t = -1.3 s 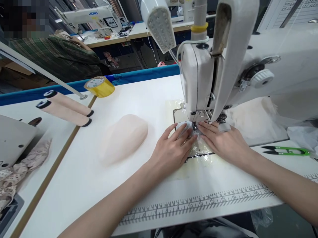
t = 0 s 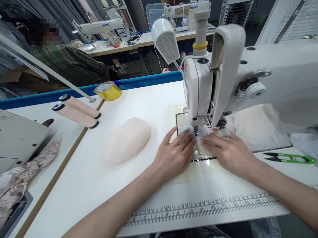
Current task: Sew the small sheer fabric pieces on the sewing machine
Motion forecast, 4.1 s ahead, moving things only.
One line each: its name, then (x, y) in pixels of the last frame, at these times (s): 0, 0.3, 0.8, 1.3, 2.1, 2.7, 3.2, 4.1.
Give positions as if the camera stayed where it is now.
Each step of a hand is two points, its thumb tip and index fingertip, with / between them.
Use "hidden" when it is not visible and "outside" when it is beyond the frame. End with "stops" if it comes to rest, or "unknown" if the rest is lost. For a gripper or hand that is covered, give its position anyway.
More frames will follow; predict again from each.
sheer pale pink fabric piece: (198, 140) (198, 140) (197, 139) (196, 138) (199, 145) (193, 198) (130, 234) (126, 140)
left hand: (191, 150)/(198, 141) (191, 149)/(197, 140) (191, 144)/(196, 134) (192, 142)/(195, 132) (196, 152)/(199, 142) outside (124, 218)/(131, 203) (102, 135)/(108, 121)
right hand: (220, 145)/(203, 145) (219, 144)/(203, 145) (217, 141)/(202, 141) (215, 140)/(201, 140) (206, 152)/(201, 151) (194, 169)/(186, 173) (149, 198)/(138, 193) (153, 132)/(141, 121)

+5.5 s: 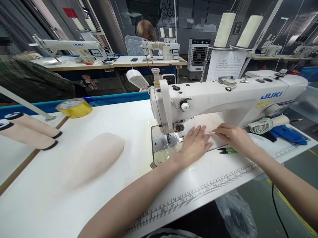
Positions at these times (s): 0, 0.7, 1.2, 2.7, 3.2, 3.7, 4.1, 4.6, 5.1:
sheer pale pink fabric piece: (209, 129) (214, 126) (202, 155) (168, 164) (164, 173) (164, 172) (165, 174) stops
left hand: (212, 143)/(210, 134) (217, 146)/(212, 140) (196, 152)/(203, 147) (166, 160)/(160, 162) (159, 160)/(163, 160) (162, 162)/(163, 163) (161, 162)/(165, 161) (160, 162)/(164, 160) (162, 163)/(161, 164)
right hand: (217, 133)/(212, 132) (223, 122)/(218, 122) (203, 157)/(200, 161) (170, 158)/(171, 158) (170, 158)/(167, 155) (170, 158)/(169, 162) (172, 160)/(167, 160) (171, 162)/(165, 160) (173, 162)/(165, 161)

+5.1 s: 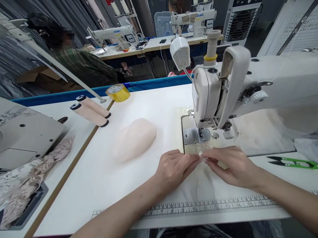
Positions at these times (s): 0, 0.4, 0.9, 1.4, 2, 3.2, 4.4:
sheer pale pink fabric piece: (200, 173) (205, 170) (204, 170) (206, 156) (206, 151) (206, 146) (205, 145)
left hand: (198, 160)/(197, 161) (198, 162)/(206, 155) (202, 160)/(201, 163) (202, 159)/(206, 156) (204, 160)/(206, 150) (203, 158)/(204, 148) (204, 153)/(205, 143)
right hand: (210, 161)/(202, 159) (215, 167)/(206, 169) (210, 158)/(206, 161) (206, 145)/(205, 148) (218, 136)/(216, 132) (214, 139)/(212, 139) (211, 142)/(208, 134)

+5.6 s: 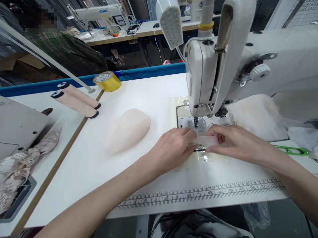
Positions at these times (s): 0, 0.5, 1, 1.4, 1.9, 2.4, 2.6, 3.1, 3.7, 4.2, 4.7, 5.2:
sheer pale pink fabric piece: (203, 141) (201, 135) (200, 139) (199, 134) (198, 131) (198, 131) (197, 130) stops
left hand: (194, 144)/(195, 140) (199, 136)/(193, 148) (195, 154)/(203, 146) (194, 148)/(201, 140) (193, 137)/(199, 131) (194, 131)/(197, 135) (195, 140)/(200, 135) (193, 140)/(200, 135) (192, 134)/(197, 129) (191, 133)/(197, 128) (191, 132)/(197, 127) (195, 137)/(194, 136)
right hand: (208, 146)/(210, 143) (210, 134)/(205, 135) (209, 143)/(205, 147) (209, 138)/(205, 142) (207, 130)/(201, 127) (204, 132)/(200, 132) (206, 134)/(203, 138) (206, 132)/(202, 136) (207, 129)/(201, 131) (205, 128)/(200, 130) (207, 128)/(200, 129) (216, 132)/(203, 134)

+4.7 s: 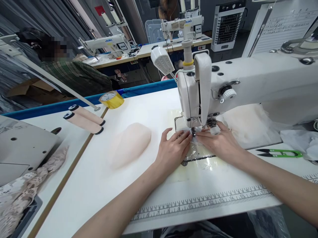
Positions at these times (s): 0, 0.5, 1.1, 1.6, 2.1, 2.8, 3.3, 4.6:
left hand: (189, 142)/(194, 137) (193, 147)/(192, 146) (194, 149)/(199, 143) (201, 156)/(199, 141) (201, 156)/(198, 141) (195, 154)/(196, 152) (194, 155)/(198, 145) (191, 150)/(198, 144)
right hand: (204, 137)/(198, 138) (212, 140)/(200, 143) (207, 140)/(199, 136) (209, 139)/(200, 136) (207, 139)/(199, 135) (202, 151)/(199, 148) (205, 148)/(200, 154) (205, 145)/(199, 147)

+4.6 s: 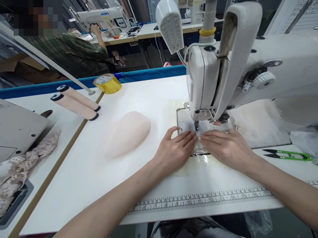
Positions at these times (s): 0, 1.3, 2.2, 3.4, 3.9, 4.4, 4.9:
sheer pale pink fabric piece: (198, 136) (197, 135) (196, 131) (197, 144) (194, 157) (198, 159) (201, 160)
left hand: (193, 145)/(201, 139) (196, 151)/(200, 145) (197, 143)/(196, 132) (186, 142)/(186, 143) (195, 144)/(194, 146) (196, 154)/(193, 146) (196, 150)/(197, 147)
right hand: (209, 140)/(201, 143) (213, 140)/(201, 139) (211, 136)/(201, 134) (219, 137)/(205, 137) (198, 150)/(192, 148) (202, 143)/(202, 148) (202, 154)/(203, 157)

